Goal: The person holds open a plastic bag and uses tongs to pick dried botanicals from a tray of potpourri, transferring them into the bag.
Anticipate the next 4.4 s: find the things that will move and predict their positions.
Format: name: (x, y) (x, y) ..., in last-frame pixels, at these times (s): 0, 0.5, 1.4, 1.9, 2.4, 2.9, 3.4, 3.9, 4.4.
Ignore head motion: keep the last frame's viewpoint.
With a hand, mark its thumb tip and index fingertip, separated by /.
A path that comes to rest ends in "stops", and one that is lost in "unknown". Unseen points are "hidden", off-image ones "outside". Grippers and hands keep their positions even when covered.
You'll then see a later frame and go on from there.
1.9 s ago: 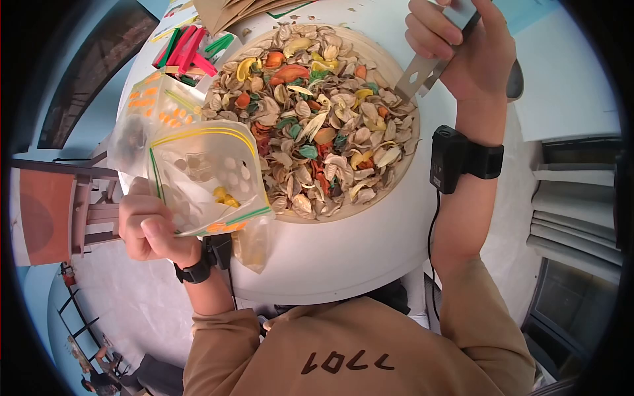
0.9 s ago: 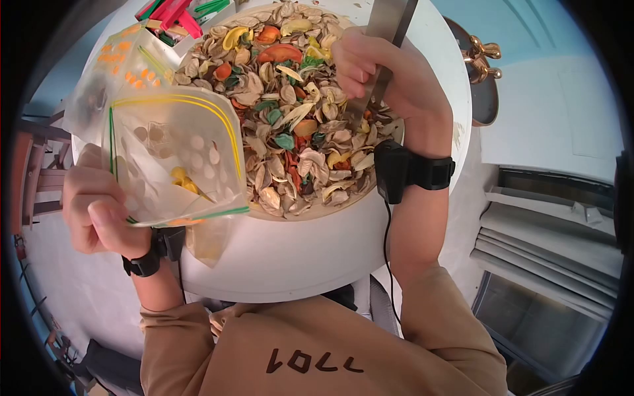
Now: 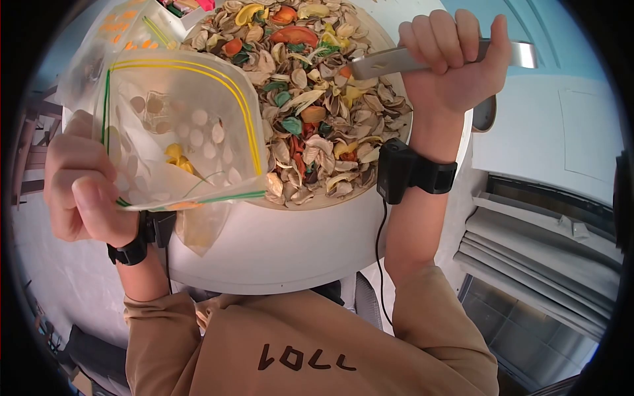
metal tongs: (444, 57) (444, 57) (451, 61) (446, 54) (453, 60) (450, 60) (458, 62) (445, 51) (462, 68)
curved yellow dried pod: (355, 94) (354, 98) (352, 76) (357, 82) (361, 83) (363, 84) (363, 84) (367, 85) (364, 69)
left hand: (87, 178)/(104, 197) (86, 177)/(103, 194) (89, 179)/(102, 195) (88, 179)/(101, 195) (89, 181)/(105, 194) (88, 177)/(103, 189) (88, 179)/(104, 196) (88, 179)/(103, 195) (128, 176)/(122, 177)
right hand: (502, 26)/(474, 62) (474, 8)/(457, 59) (509, 26)/(476, 68) (477, 7)/(457, 55) (488, 18)/(474, 63) (478, 22)/(463, 65) (478, 13)/(471, 62) (449, 7)/(452, 55) (522, 27)/(511, 75)

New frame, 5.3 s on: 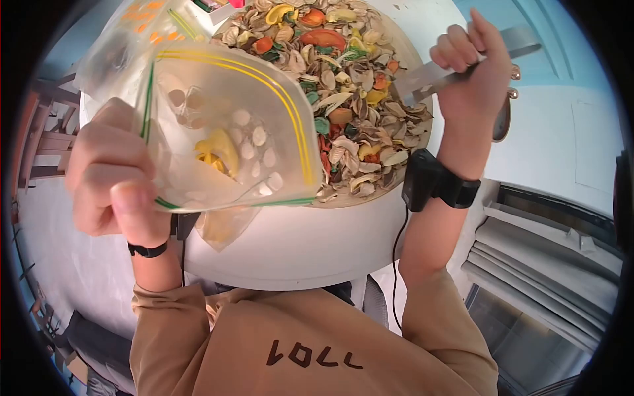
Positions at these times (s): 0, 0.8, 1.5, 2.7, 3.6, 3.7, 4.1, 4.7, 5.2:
clear zip bag with yellow and green seal: (230, 131) (224, 131) (239, 126) (206, 139) (189, 133) (189, 134) (191, 132) stops
metal tongs: (468, 63) (444, 58) (474, 78) (456, 73) (433, 87) (429, 81) (415, 80) (458, 83) (410, 82)
curved yellow dried pod: (222, 148) (220, 157) (217, 155) (229, 169) (218, 158) stops
yellow dried petal: (375, 97) (375, 97) (364, 87) (207, 165) (198, 159) stops
left hand: (127, 185)/(142, 187) (126, 183)/(138, 190) (200, 190)/(175, 172) (88, 202)/(116, 203) (69, 199)/(103, 202) (69, 194)/(103, 200) (68, 195)/(104, 199) (75, 195)/(106, 196) (76, 195)/(106, 193)
right hand: (475, 15)/(485, 54) (454, 10)/(463, 57) (519, 33)/(520, 86) (463, 8)/(462, 42) (496, 10)/(446, 68) (484, 4)/(421, 63) outside/(426, 72) (531, 32)/(491, 79) outside/(433, 80)

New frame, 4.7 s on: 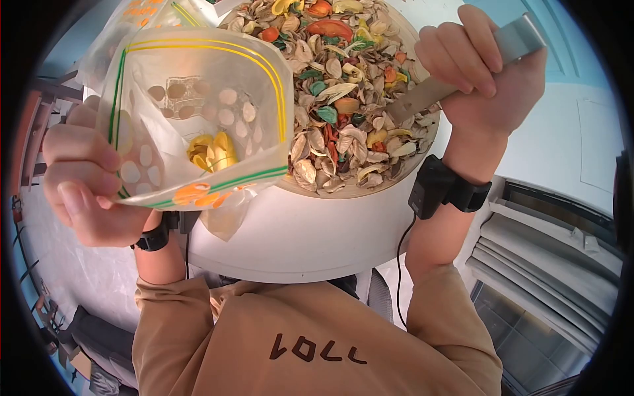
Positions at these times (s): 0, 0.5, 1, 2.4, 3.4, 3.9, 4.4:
metal tongs: (468, 73) (419, 70) (438, 89) (476, 105) (469, 115) (471, 102) (453, 102)
right hand: (539, 25)/(501, 70) outside/(443, 68) (442, 5)/(467, 103) (507, 32)/(493, 133) (488, 33)/(480, 144) (492, 25)/(480, 131) (465, 22)/(462, 133)

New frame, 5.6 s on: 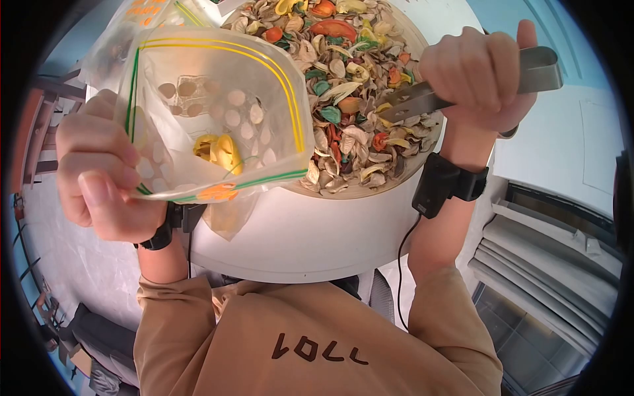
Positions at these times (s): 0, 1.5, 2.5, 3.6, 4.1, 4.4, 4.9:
clear zip bag with yellow and green seal: (214, 117) (218, 120) (225, 119) (225, 119) (226, 119) (225, 119) (261, 114)
metal tongs: (471, 87) (484, 64) (483, 62) (470, 58) (477, 58) (486, 63) (465, 80)
small yellow dried shell: (383, 113) (405, 79) (405, 79) (405, 79) (406, 83) (410, 79) (344, 97)
left hand: (95, 176)/(124, 175) (95, 187)/(124, 185) (105, 183)/(134, 185) (106, 184)/(135, 185) (105, 181)/(134, 184) (106, 182)/(133, 185) (218, 194)/(193, 170)
right hand: (525, 27)/(511, 106) (529, 51)/(508, 55) (531, 48)/(508, 63) (515, 38)/(492, 55) (520, 40)/(495, 59) (542, 51)/(512, 69) (543, 81)/(548, 114)

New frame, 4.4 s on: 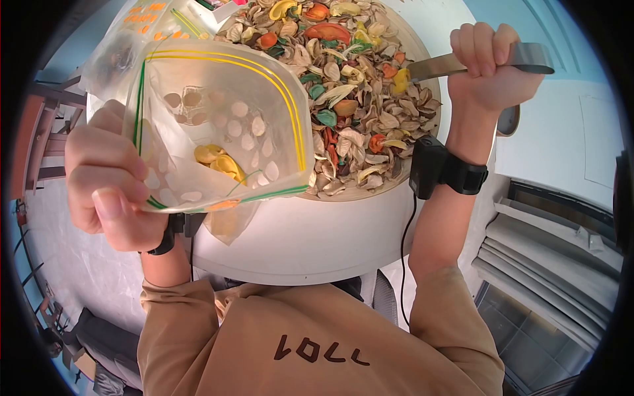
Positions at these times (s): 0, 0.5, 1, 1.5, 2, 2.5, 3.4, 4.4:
clear zip bag with yellow and green seal: (219, 128) (251, 123) (255, 125) (227, 127) (217, 128) (215, 128) (218, 128) (221, 126)
metal tongs: (479, 60) (456, 79) (424, 82) (452, 69) (439, 67) (452, 83) (457, 93) (474, 89)
small yellow dried shell: (400, 81) (332, 103) (255, 132) (217, 151) stops
left hand: (108, 190)/(134, 192) (211, 201)/(189, 177) (222, 202)/(195, 181) (115, 191)/(141, 190) (96, 196)/(126, 189) (102, 194)/(132, 187) (106, 191)/(135, 185) (110, 187)/(139, 182)
right hand: (535, 45)/(506, 66) (535, 76)/(543, 110) (491, 55)/(510, 91) outside/(478, 54) (449, 3)/(456, 64) (464, 6)/(469, 97) (462, 13)/(476, 113) (502, 23)/(498, 115)

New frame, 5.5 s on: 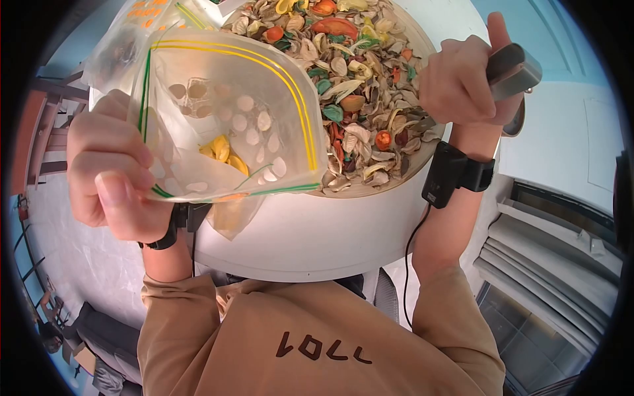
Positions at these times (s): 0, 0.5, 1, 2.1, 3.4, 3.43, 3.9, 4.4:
metal tongs: (479, 89) (489, 86) (488, 85) (478, 86) (472, 74) stops
thin pale yellow dried petal: hidden (400, 124) (406, 124) (400, 121) (389, 102) (389, 102) (390, 97) (393, 94)
right hand: (498, 18)/(499, 113) (524, 26)/(519, 108) (524, 25)/(522, 100) (512, 21)/(503, 108) (522, 19)/(509, 90) (522, 19)/(509, 90) (519, 20)/(502, 83) (524, 22)/(512, 86)

